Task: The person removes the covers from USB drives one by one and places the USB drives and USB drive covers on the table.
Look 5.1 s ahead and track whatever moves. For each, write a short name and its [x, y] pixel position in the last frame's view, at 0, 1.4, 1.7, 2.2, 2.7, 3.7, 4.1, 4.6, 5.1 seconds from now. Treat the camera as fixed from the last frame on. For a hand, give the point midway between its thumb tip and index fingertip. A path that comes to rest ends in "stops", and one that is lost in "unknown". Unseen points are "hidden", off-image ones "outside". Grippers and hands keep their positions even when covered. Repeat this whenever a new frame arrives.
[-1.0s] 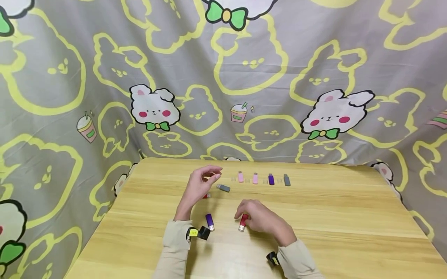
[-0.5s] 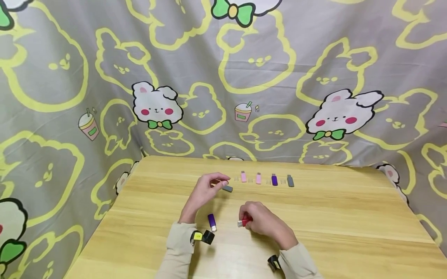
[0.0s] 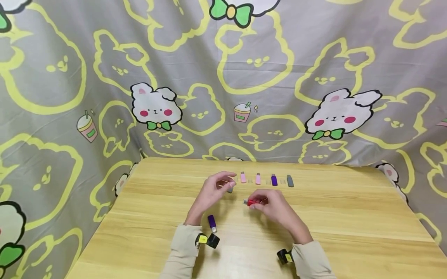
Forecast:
red USB drive: [251, 202] [257, 190] [256, 191] [256, 191] [275, 189] [296, 199] stops
clear USB cap: [245, 202] [251, 189] [251, 190] [251, 190] [243, 185] [254, 193] [277, 197] [290, 199] [290, 198]
left hand: [236, 181] [253, 190] [253, 191] [253, 192] [242, 186] [255, 195] [277, 199] [292, 199] [292, 200]
right hand: [249, 206] [257, 191] [257, 193] [257, 194] [276, 190] [300, 197] [303, 195] [318, 191] [319, 192]

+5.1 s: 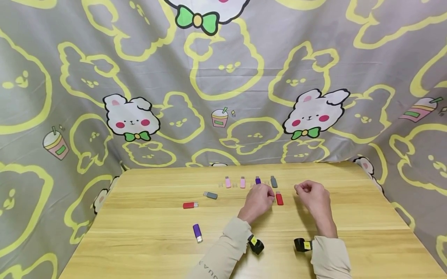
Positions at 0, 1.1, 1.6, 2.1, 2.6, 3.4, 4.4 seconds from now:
gray USB drive: [212, 195] [212, 195] [208, 195] [207, 196] [217, 195] [238, 191] [239, 191]
clear USB cap: [205, 194] [205, 194] [204, 193] [204, 195] [214, 194] [233, 188] [235, 189]
left hand: [275, 200] [194, 170] [185, 173] [187, 174] [194, 175] [231, 189] [237, 190]
right hand: [299, 190] [237, 194] [209, 196] [207, 199] [218, 199] [240, 193] [240, 194]

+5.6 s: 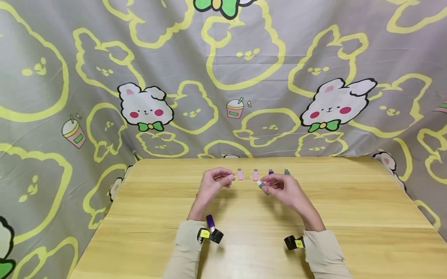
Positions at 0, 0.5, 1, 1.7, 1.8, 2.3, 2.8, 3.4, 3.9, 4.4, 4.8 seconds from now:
gray USB drive: [263, 186] [276, 189] [274, 193] [275, 193] [275, 193] [275, 193] [275, 193] [275, 193] [275, 193] [275, 193] hidden
clear USB cap: [233, 177] [244, 183] [253, 191] [268, 194] [268, 194] [267, 194] [267, 194] [267, 194] [267, 194] hidden hidden
purple USB drive: [210, 222] [210, 222] [210, 222] [210, 222] [210, 222] [210, 222] [210, 222] [210, 220] [212, 222] [244, 193] [257, 184]
clear USB cap: [213, 230] [213, 230] [213, 230] [213, 230] [213, 230] [213, 230] [213, 230] hidden hidden [242, 204] [250, 185]
left hand: [233, 177] [245, 184] [255, 192] [269, 194] [270, 193] [261, 182] [205, 159] [191, 162] [186, 163] [211, 166] [226, 171]
right hand: [264, 187] [277, 189] [277, 189] [301, 173] [301, 173] [298, 173] [256, 186] [207, 223] [213, 225] [237, 196] [255, 186]

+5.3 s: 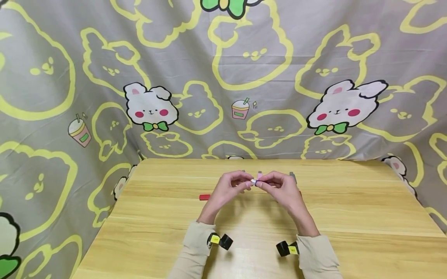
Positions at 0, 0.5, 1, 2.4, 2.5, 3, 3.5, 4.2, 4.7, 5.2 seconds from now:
purple USB drive: [257, 183] [257, 185] [257, 191] [255, 188] [257, 189] [259, 188] [264, 189] [270, 189] [271, 187] [263, 191]
clear USB cap: [253, 181] [253, 184] [252, 185] [251, 185] [252, 187] [253, 186] [258, 186] [252, 181] [235, 174] [239, 180]
left hand: [253, 183] [252, 183] [254, 185] [253, 186] [254, 187] [255, 187] [261, 186] [247, 178] [236, 174] [240, 181]
right hand: [258, 183] [258, 187] [257, 189] [256, 191] [258, 191] [260, 192] [267, 193] [274, 194] [272, 188] [262, 192]

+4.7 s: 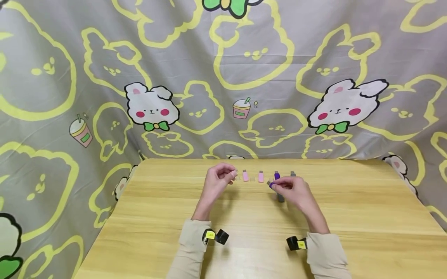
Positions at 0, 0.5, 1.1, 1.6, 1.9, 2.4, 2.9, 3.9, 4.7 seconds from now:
purple USB drive: [272, 186] [264, 190] [261, 193] stops
clear USB cap: [236, 174] [241, 180] [244, 187] [256, 193] [257, 194] [255, 195] [255, 195] [255, 195] hidden
red USB drive: [206, 197] [206, 197] [206, 197] [206, 197] [206, 197] [206, 197] [206, 197] [222, 192] [245, 175]
clear USB cap: [214, 197] [214, 197] [214, 197] [214, 197] [214, 197] [214, 197] [214, 197] hidden [240, 174]
left hand: [237, 173] [242, 181] [246, 188] [257, 194] [259, 194] [233, 172] [184, 161] [200, 163] [240, 175]
right hand: [274, 188] [263, 192] [263, 193] [277, 183] [281, 182] [267, 183] [216, 194] [223, 195] [249, 175]

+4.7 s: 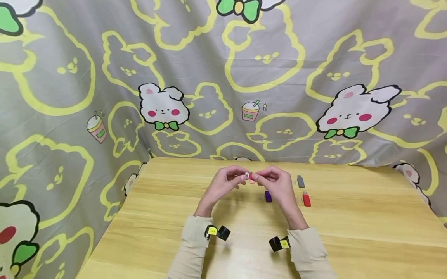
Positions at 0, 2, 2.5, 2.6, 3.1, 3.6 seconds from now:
red USB drive: [252, 177] [256, 185] [263, 183] [261, 186] [251, 192] hidden
clear USB cap: [247, 175] [242, 175] [233, 174] [233, 177] [234, 184] hidden
left hand: [247, 176] [243, 175] [233, 175] [233, 176] [234, 184] unknown
right hand: [256, 176] [258, 188] [262, 186] [260, 187] [253, 192] unknown

